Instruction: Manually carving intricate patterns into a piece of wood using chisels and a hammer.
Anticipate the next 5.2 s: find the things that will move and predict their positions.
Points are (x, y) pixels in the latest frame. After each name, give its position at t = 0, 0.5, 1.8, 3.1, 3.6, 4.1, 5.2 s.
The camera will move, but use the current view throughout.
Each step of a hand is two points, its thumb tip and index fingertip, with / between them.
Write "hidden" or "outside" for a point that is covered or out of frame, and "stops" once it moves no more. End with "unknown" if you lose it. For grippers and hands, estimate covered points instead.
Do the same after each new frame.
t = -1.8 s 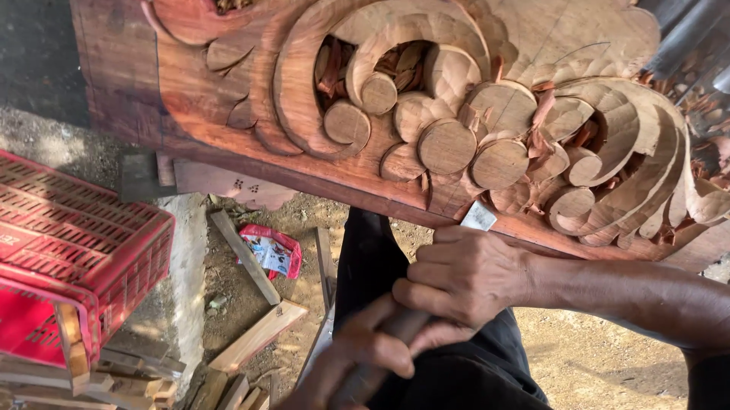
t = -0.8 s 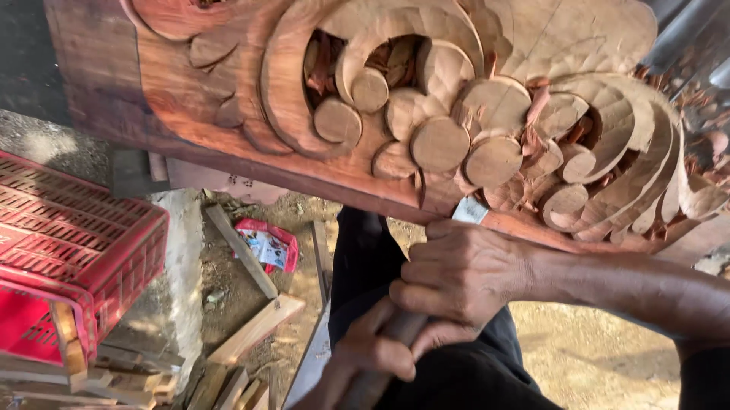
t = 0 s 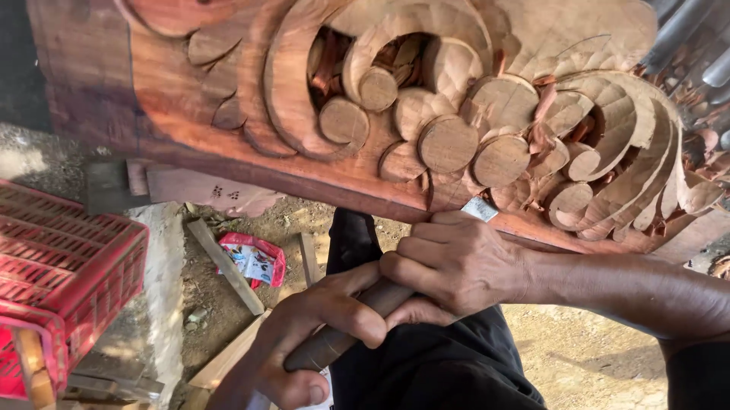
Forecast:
dark-handled flat chisel: (386, 296) (518, 380) (489, 407) (449, 362) (446, 351) (441, 339) (600, 356)
left hand: (317, 397)/(377, 349) (497, 307)/(471, 259) outside outside outside/(468, 393) outside/(463, 388) (549, 213)/(576, 176)
right hand: (388, 322)/(388, 268) outside/(517, 350) (479, 363)/(503, 344) (446, 319)/(469, 313) (441, 309)/(468, 304) (441, 301)/(465, 299) (645, 325)/(632, 339)

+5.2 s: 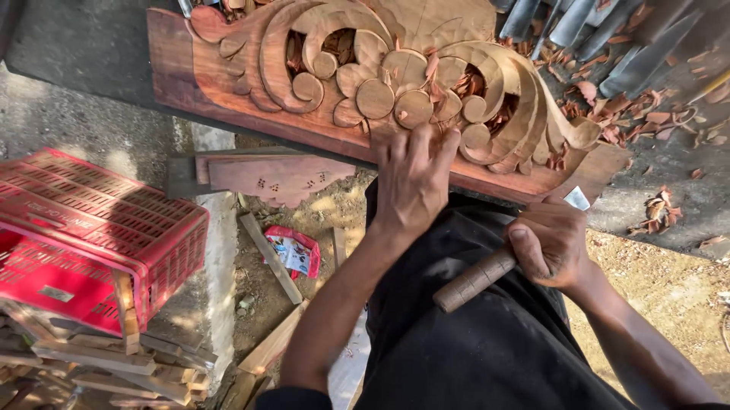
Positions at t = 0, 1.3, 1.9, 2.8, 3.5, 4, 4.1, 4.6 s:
dark-handled flat chisel: (502, 262) (531, 251) outside outside outside hidden hidden hidden
pale-handled wide chisel: hidden hidden outside outside outside outside (447, 2) (406, 236)
left hand: (443, 147)/(453, 119) (470, 196)/(447, 156) (472, 193)/(452, 159) (439, 184)/(433, 151) (395, 161)/(400, 153) (373, 162)/(373, 148) (321, 162)/(333, 155) (406, 264)/(393, 233)
right hand: (514, 225)/(519, 244) (546, 214)/(549, 237) (663, 14)/outside outside outside outside (490, 23)/(452, 45) (395, 256)/(406, 221)

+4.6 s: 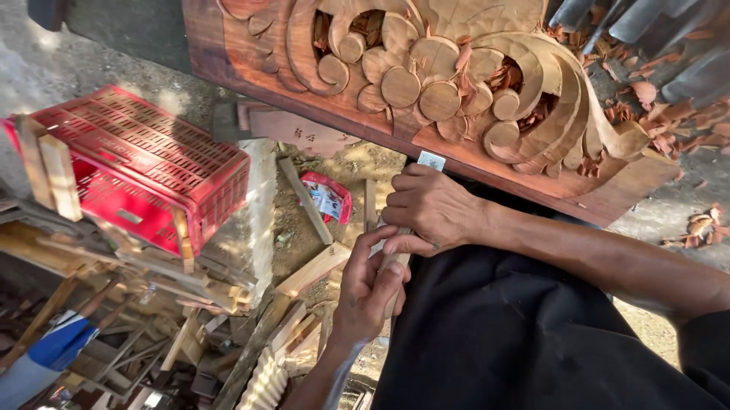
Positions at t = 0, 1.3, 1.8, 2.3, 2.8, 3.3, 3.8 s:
pale-handled wide chisel: (404, 237) (390, 219) (397, 248) (402, 233) (394, 215) (409, 234) (412, 232)
left hand: (397, 267)/(393, 232) (383, 228)/(382, 217) (377, 263)/(385, 251) (398, 244)/(397, 233) (384, 230)/(383, 216) (405, 247)/(402, 235) (407, 244)/(405, 234)
right hand: (387, 260)/(405, 225) (370, 212)/(400, 202) (372, 230)/(402, 223) (383, 224)/(410, 217) (372, 215)/(403, 204) (387, 226)/(418, 218) (391, 232)/(419, 216)

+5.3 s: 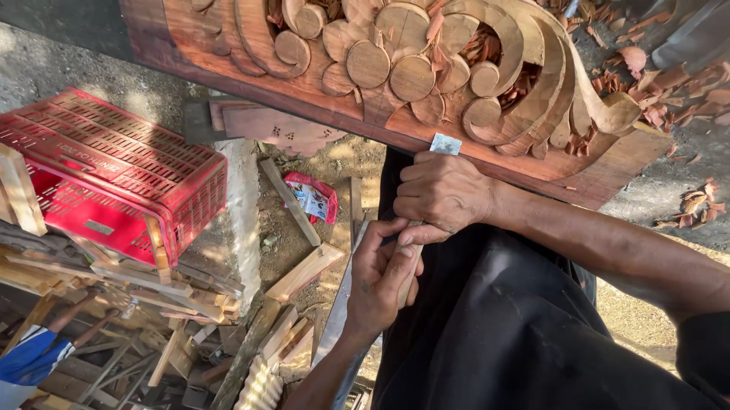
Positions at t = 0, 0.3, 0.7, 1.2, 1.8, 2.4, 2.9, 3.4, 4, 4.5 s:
pale-handled wide chisel: (417, 233) (409, 223) (407, 222) (403, 212) (413, 234) (409, 213) (415, 222) (418, 228) (449, 269) (498, 298)
left hand: (409, 247)/(408, 224) (402, 237)/(405, 214) (398, 246)/(401, 221) (394, 231)/(397, 213) (407, 249)/(407, 239) (398, 234)/(399, 224) (403, 240)/(401, 227) (411, 248)/(409, 237) (413, 293)/(426, 273) (470, 183)/(462, 142)
right hand: (403, 245)/(420, 212) (393, 229)/(416, 206) (394, 240)/(414, 205) (387, 219)/(413, 198) (398, 223)/(422, 213) (392, 205)/(417, 198) (400, 219)/(420, 211) (404, 219)/(422, 212) (427, 257)/(447, 247) (488, 295)/(503, 272)

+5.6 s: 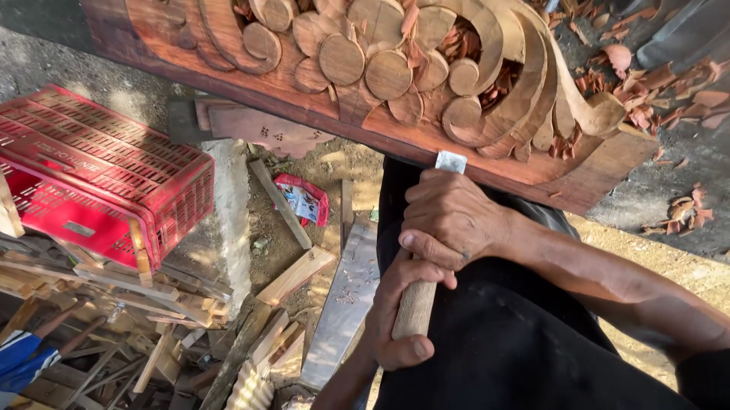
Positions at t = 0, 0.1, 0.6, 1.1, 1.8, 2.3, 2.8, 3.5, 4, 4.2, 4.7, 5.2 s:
pale-handled wide chisel: (427, 264) (425, 266) (394, 240) (428, 271) (430, 264) (476, 309) (436, 265) (437, 264) (419, 262) (436, 279) (530, 266) (598, 142)
left hand: (427, 346)/(441, 272) (427, 339)/(440, 274) (373, 303)/(402, 253) (424, 339)/(444, 279) (427, 326)/(443, 271) (448, 396)/(475, 349) (441, 330)/(450, 275) (445, 330)/(451, 272) (414, 326)/(433, 275) (424, 298)/(442, 263) (471, 216)/(472, 185) (434, 196)/(428, 149)
right hand: (405, 242)/(434, 238) (404, 241)/(434, 237) (386, 224)/(410, 220) (411, 244)/(439, 240) (411, 240)/(436, 235) (465, 305)/(475, 293) (418, 245)/(444, 238) (428, 253)/(449, 241) (407, 242)/(432, 235) (420, 265)/(437, 253) (546, 231)/(539, 248) (657, 140)/(617, 158)

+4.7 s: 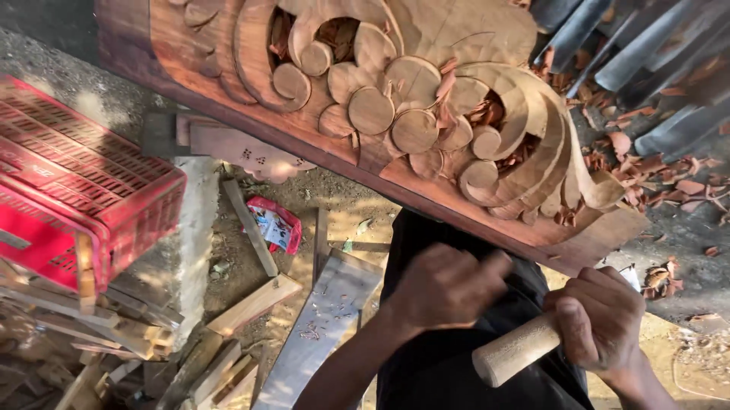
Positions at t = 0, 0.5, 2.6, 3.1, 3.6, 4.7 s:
pale-handled wide chisel: (547, 331) (609, 211) hidden hidden hidden outside
left hand: (487, 274)/(491, 243) (454, 252)/(457, 206) (359, 247)/(381, 211) (423, 215)/(436, 168) (410, 205)/(408, 183) outside
right hand: (566, 299)/(554, 313) (679, 226)/(635, 236) (504, 339)/(495, 333) unknown

